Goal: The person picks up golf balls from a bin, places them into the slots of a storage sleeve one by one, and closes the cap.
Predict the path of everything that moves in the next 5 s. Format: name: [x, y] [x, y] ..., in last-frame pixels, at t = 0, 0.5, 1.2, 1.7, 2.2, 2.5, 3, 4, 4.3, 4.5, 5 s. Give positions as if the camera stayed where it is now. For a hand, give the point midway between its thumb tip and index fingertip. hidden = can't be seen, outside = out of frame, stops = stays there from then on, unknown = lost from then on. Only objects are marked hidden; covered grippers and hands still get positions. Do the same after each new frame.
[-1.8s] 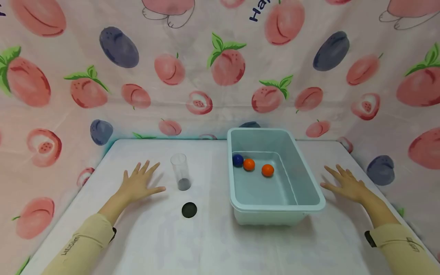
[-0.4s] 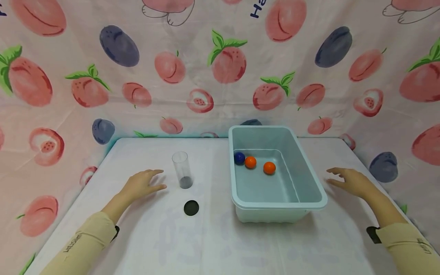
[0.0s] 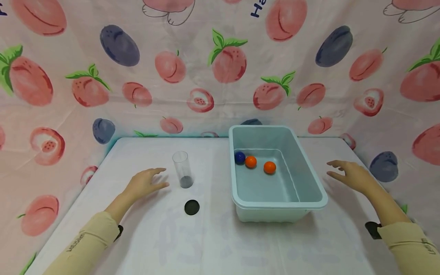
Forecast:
left hand: [168, 176] [173, 169] [180, 166] [187, 165] stops
right hand: [327, 170] [323, 160] [315, 150] [301, 151] [287, 149] [279, 148] [266, 146] [256, 148] [254, 150] [254, 152] [253, 155]

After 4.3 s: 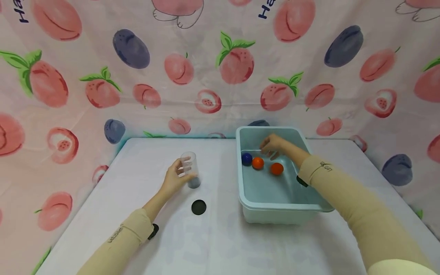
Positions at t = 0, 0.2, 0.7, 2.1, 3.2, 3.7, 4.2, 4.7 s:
clear plastic storage tube: [191, 170] [191, 170] [191, 170] [191, 170] [197, 165] [208, 163] [215, 158] [222, 159]
orange golf ball: [258, 163] [258, 163] [258, 163] [257, 156] [258, 148] [257, 145] [254, 143] [245, 145]
left hand: [194, 166] [195, 166] [195, 166] [195, 167] [202, 161] [214, 158] [223, 153] [228, 155]
right hand: [262, 151] [261, 153] [260, 156] [256, 154] [258, 145] [257, 141] [254, 139] [247, 140]

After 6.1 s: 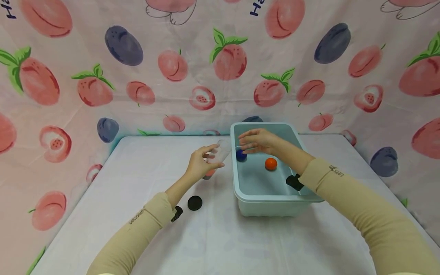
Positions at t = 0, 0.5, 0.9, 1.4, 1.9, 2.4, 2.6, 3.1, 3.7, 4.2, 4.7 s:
clear plastic storage tube: [217, 158] [214, 160] [209, 162] [206, 164] [202, 165] [198, 166] [199, 166] [200, 167] [201, 166] [206, 165] [211, 162]
orange golf ball: [210, 172] [207, 173] [203, 176] [200, 177] [197, 178] [194, 179] [194, 179] [195, 180] [196, 180] [200, 178] [205, 175]
blue golf ball: [241, 155] [241, 155] [241, 155] [241, 155] [241, 155] [241, 155] [242, 157] [243, 164] [246, 157] [247, 151] [248, 144]
left hand: [223, 154] [219, 155] [215, 157] [212, 158] [208, 160] [204, 161] [204, 161] [206, 162] [207, 162] [212, 160] [217, 157]
right hand: [241, 139] [242, 140] [243, 141] [244, 143] [245, 148] [243, 150] [242, 152] [240, 159] [246, 153] [245, 147] [246, 140]

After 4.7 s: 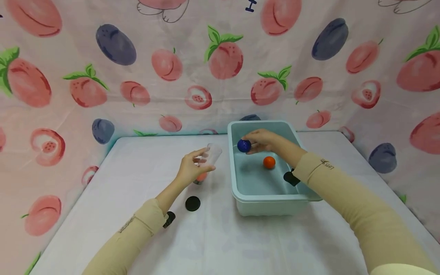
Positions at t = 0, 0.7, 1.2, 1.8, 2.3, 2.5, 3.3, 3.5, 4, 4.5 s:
blue golf ball: [244, 145] [239, 137] [229, 138] [226, 141] [210, 160] [209, 161] stops
right hand: [243, 140] [242, 129] [231, 130] [227, 133] [232, 132] [233, 133] [246, 139] [249, 139] [257, 142] [262, 152]

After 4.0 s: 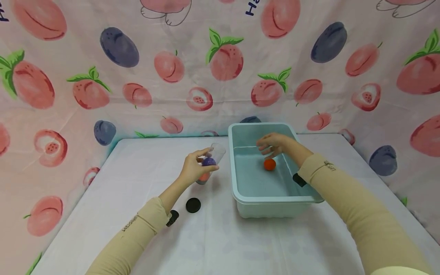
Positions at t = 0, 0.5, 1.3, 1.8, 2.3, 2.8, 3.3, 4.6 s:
orange golf ball: [269, 164] [269, 164] [270, 164] [267, 163] [265, 158] [262, 153] [259, 142] [236, 140]
right hand: [258, 144] [263, 153] [268, 157] [267, 157] [263, 155] [261, 149] [259, 137] [237, 134]

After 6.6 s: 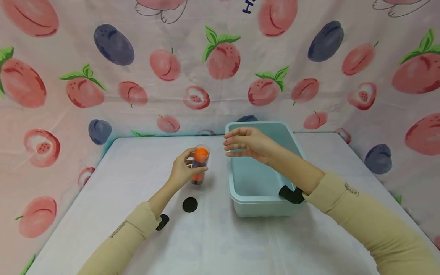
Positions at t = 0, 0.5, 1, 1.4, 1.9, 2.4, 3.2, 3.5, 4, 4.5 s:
clear plastic storage tube: [200, 164] [190, 165] [181, 165] [178, 171] [173, 172] stops
orange golf ball: [198, 176] [191, 175] [183, 175] [180, 182] [175, 183] stops
blue golf ball: [199, 165] [190, 165] [181, 165] [178, 171] [173, 173] stops
orange golf ball: [201, 155] [190, 156] [179, 155] [176, 162] [170, 163] stops
left hand: [204, 159] [194, 159] [184, 158] [181, 165] [175, 167] [175, 168] [173, 173] stops
right hand: [227, 139] [220, 152] [202, 184] [187, 200] [186, 201] [193, 200] [191, 203] [189, 206] [189, 206] [188, 198]

